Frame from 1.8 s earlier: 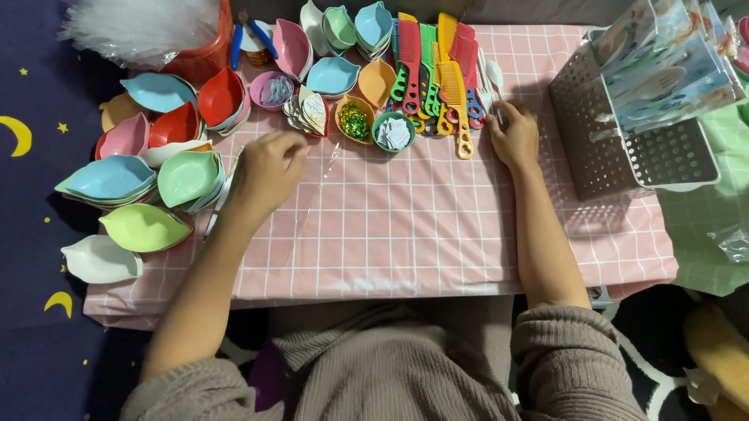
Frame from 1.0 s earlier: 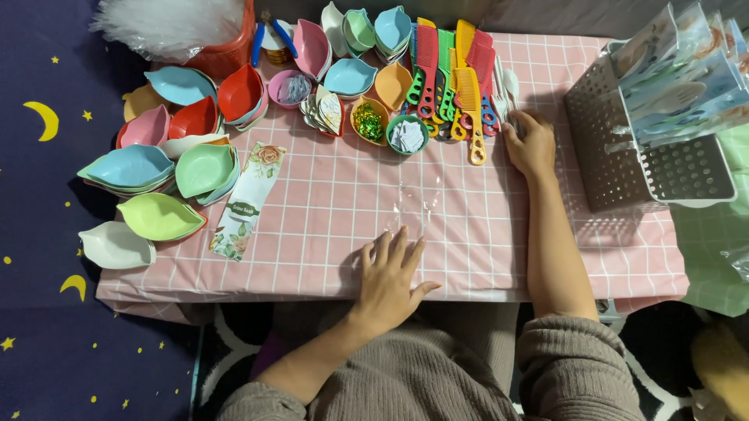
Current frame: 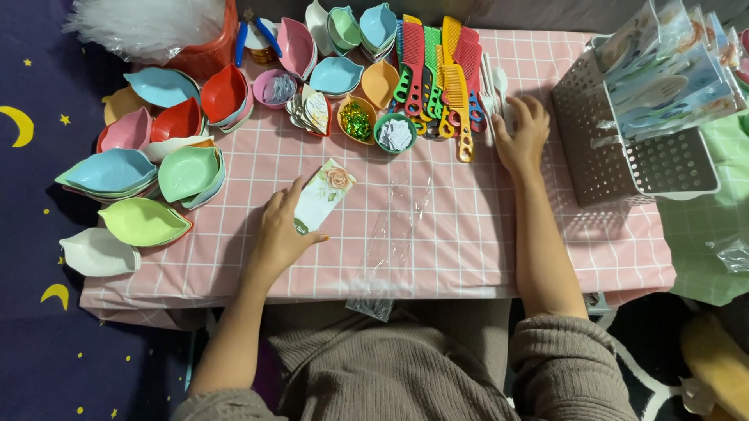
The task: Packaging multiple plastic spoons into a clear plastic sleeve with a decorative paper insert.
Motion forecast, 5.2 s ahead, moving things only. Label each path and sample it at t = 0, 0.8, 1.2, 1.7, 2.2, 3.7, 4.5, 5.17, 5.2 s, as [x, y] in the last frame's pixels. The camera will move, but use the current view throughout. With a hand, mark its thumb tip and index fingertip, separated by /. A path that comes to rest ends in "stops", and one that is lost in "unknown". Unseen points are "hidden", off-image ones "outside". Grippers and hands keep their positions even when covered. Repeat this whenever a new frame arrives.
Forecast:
floral paper insert card: [316, 201] [386, 130] [404, 115] [405, 118] [410, 114] [402, 92] [402, 94] [394, 107] [391, 100]
left hand: [326, 240]/[302, 178] [405, 141]/[389, 158] [396, 144]/[388, 165] [407, 144]/[395, 162] [413, 148]/[404, 150] [392, 142]/[353, 96] [401, 144]/[401, 144] [389, 141]/[388, 145] [385, 138]/[384, 142]
right hand: [492, 116]/[507, 100] [400, 168]/[400, 170] [411, 155]/[411, 173] [416, 154]/[416, 167] [417, 156]/[417, 169] [406, 161]/[406, 152] [410, 159]/[410, 157] [404, 164]/[404, 154] [405, 164]/[404, 149]

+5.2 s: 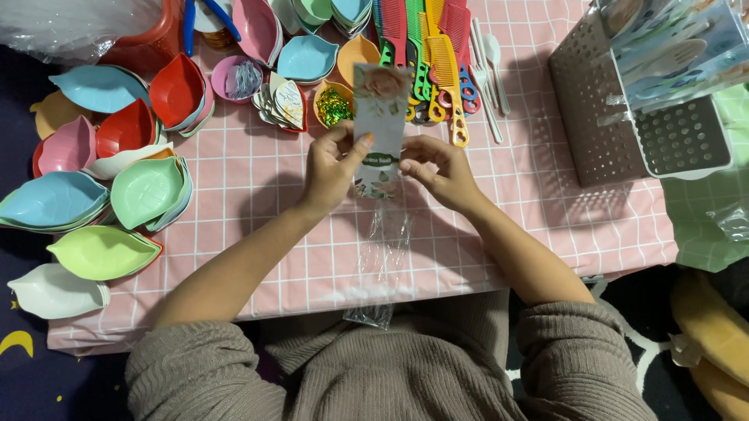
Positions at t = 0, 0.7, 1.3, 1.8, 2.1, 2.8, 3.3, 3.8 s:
floral paper insert card: [379, 132] [349, 183] [333, 225] [333, 225] [333, 225] [354, 205] [431, 168] [458, 101]
clear plastic sleeve: [382, 251] [388, 241] [417, 214] [389, 232] [387, 221] [340, 198] [348, 204] [327, 197]
left hand: [370, 138]/[369, 142] [347, 170]/[356, 150] [349, 179]/[348, 174] [389, 197]/[383, 189] [371, 184]/[359, 185] [330, 152]/[325, 151] [327, 142]/[331, 137] [319, 132]/[324, 134]
right hand: [394, 165]/[392, 147] [417, 183]/[418, 172] [435, 149]/[438, 146] [385, 189]/[391, 188] [403, 170]/[397, 162] [385, 162]/[392, 153] [489, 134]/[501, 135] [454, 99]/[467, 97]

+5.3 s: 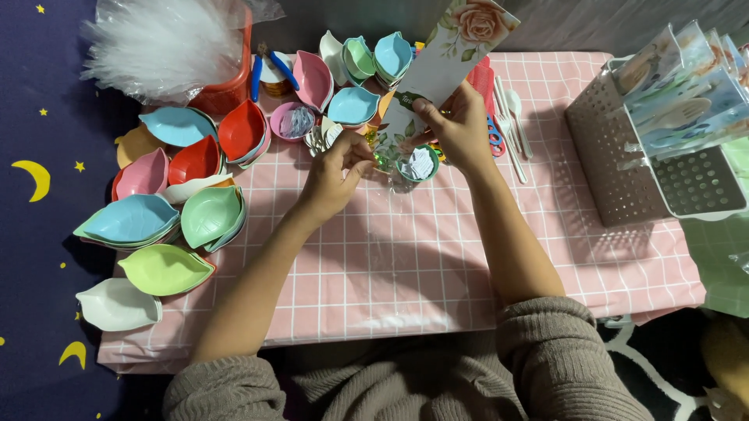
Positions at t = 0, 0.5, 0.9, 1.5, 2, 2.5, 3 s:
floral paper insert card: [435, 80] [429, 80] [418, 86] [408, 90] [399, 94] [387, 107] [374, 129]
clear plastic sleeve: [386, 222] [383, 221] [380, 223] [370, 220] [345, 221] [351, 227] [355, 223]
left hand: [370, 161]/[368, 151] [370, 159]/[360, 144] [375, 166]/[364, 143] [368, 150]/[350, 128] [367, 144]/[365, 142] [390, 155]/[379, 158] [386, 151]/[378, 152]
right hand: [415, 100]/[423, 81] [414, 105]/[422, 85] [403, 112]/[411, 90] [389, 118]/[392, 104] [382, 121]/[388, 109] [370, 137]/[378, 129] [369, 137]/[377, 130]

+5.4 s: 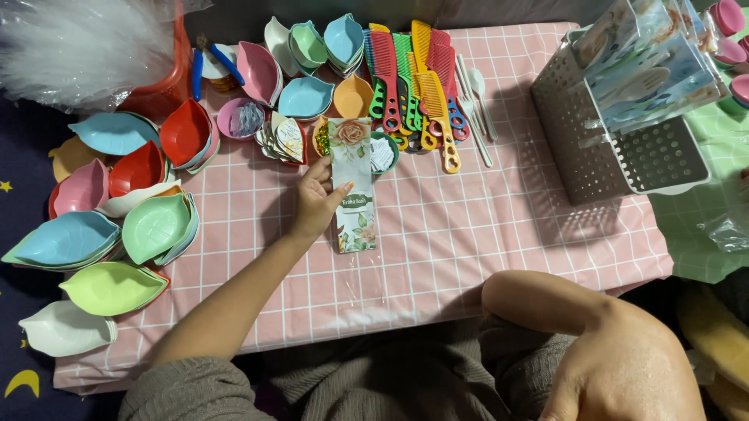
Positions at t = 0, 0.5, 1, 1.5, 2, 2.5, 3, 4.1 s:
floral paper insert card: [353, 185] [349, 174] [353, 176] [352, 179] [360, 181] [354, 181] [350, 154] [361, 141]
clear plastic sleeve: [357, 222] [352, 213] [356, 215] [357, 216] [362, 221] [351, 220] [345, 195] [347, 188]
white plastic spoon: [481, 101] [481, 101] [483, 79] [513, 45] [400, 76] [373, 118] [375, 104] [385, 113]
left hand: [351, 185]/[337, 152] [343, 172]/[333, 147] [349, 175]/[336, 146] [352, 175]/[344, 153] [361, 183]/[347, 148] [349, 172]/[322, 132] [356, 182]/[334, 151] [352, 181]/[339, 141]
right hand: outside [490, 77]/[480, 78] [477, 72]/[499, 63] [516, 63]/[520, 33] [397, 65]/[418, 25] [370, 106]/[372, 64] [372, 93]/[383, 54] [401, 58]/[392, 60]

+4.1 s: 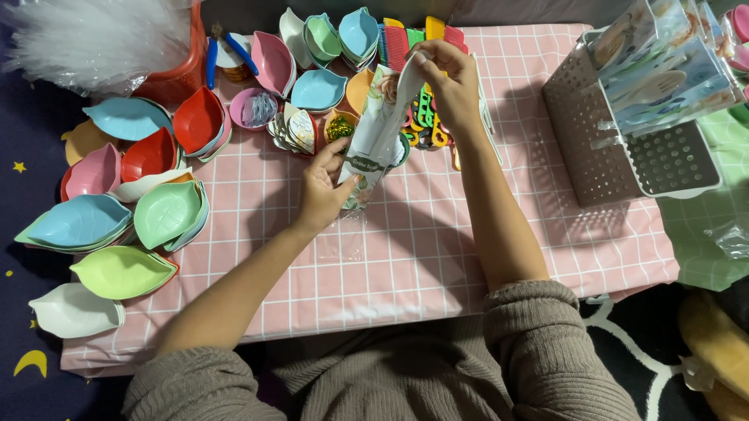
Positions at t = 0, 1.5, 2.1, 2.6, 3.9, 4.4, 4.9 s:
floral paper insert card: [372, 138] [364, 137] [369, 140] [360, 140] [372, 155] [378, 157] [380, 160]
clear plastic sleeve: [357, 185] [351, 182] [358, 182] [354, 183] [367, 191] [372, 192] [372, 196]
white plastic spoon: [398, 111] [386, 116] [383, 121] [371, 133] [379, 150] [385, 154] [385, 158]
white plastic fork: [490, 131] [490, 131] [490, 131] [490, 131] [493, 127] [466, 49] [404, 93]
left hand: [361, 178]/[350, 138] [351, 175]/[349, 147] [359, 173]/[356, 148] [357, 167]/[355, 142] [364, 178]/[359, 153] [370, 182]/[368, 157] [372, 183]/[373, 163]
right hand: [417, 56]/[408, 58] [405, 69]/[398, 73] [394, 79]/[392, 75] [370, 102]/[375, 96] [483, 103]/[485, 101] [496, 17]/[511, 17] [414, 56]/[426, 34]

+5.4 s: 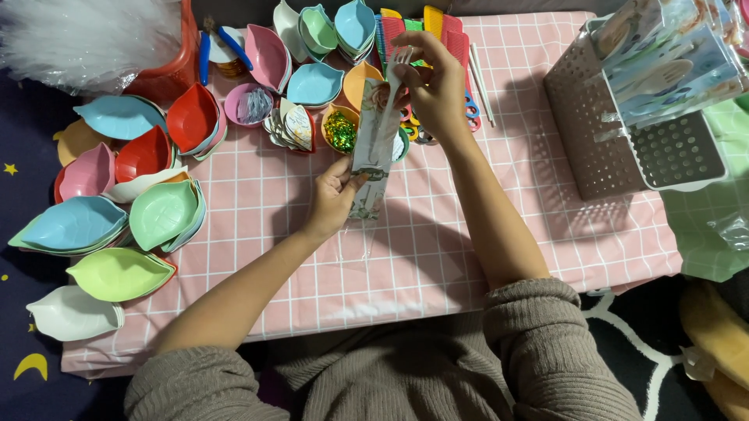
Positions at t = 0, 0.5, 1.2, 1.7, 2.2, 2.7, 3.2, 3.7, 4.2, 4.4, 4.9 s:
floral paper insert card: [374, 150] [369, 145] [368, 138] [369, 137] [368, 137] [366, 132] [366, 130] [376, 143] [379, 145] [382, 146] [385, 147]
clear plastic sleeve: [367, 187] [362, 185] [360, 182] [361, 180] [363, 179] [361, 174] [364, 172] [373, 181] [374, 183] stops
white plastic spoon: [380, 150] [375, 144] [375, 138] [376, 137] [375, 140] [371, 137] [373, 134] [383, 145] [386, 147] [388, 148] [391, 150]
white plastic fork: [387, 108] [377, 117] [374, 120] [372, 123] [369, 128] [365, 132] [366, 140] [376, 151] [379, 153] stops
white plastic chopstick: [481, 85] [481, 85] [481, 85] [481, 85] [481, 85] [481, 85] [481, 85] [481, 85] [491, 79] [492, 77] [519, 63]
left hand: [368, 175]/[367, 152] [362, 171]/[357, 146] [365, 178]/[361, 149] [364, 176]/[359, 149] [359, 174]/[361, 149] [360, 168]/[355, 143] [360, 170]/[358, 147] [365, 181]/[361, 150] [368, 183]/[364, 152] stops
right hand: [401, 69]/[394, 46] [393, 76]/[380, 68] [396, 71]/[381, 58] [389, 81]/[372, 62] [383, 83]/[375, 71] [374, 96]/[369, 94] [403, 87]/[385, 81] [501, 77]/[502, 60] [496, 105]/[488, 101] [498, 107]/[496, 96] [531, 34]/[552, 25]

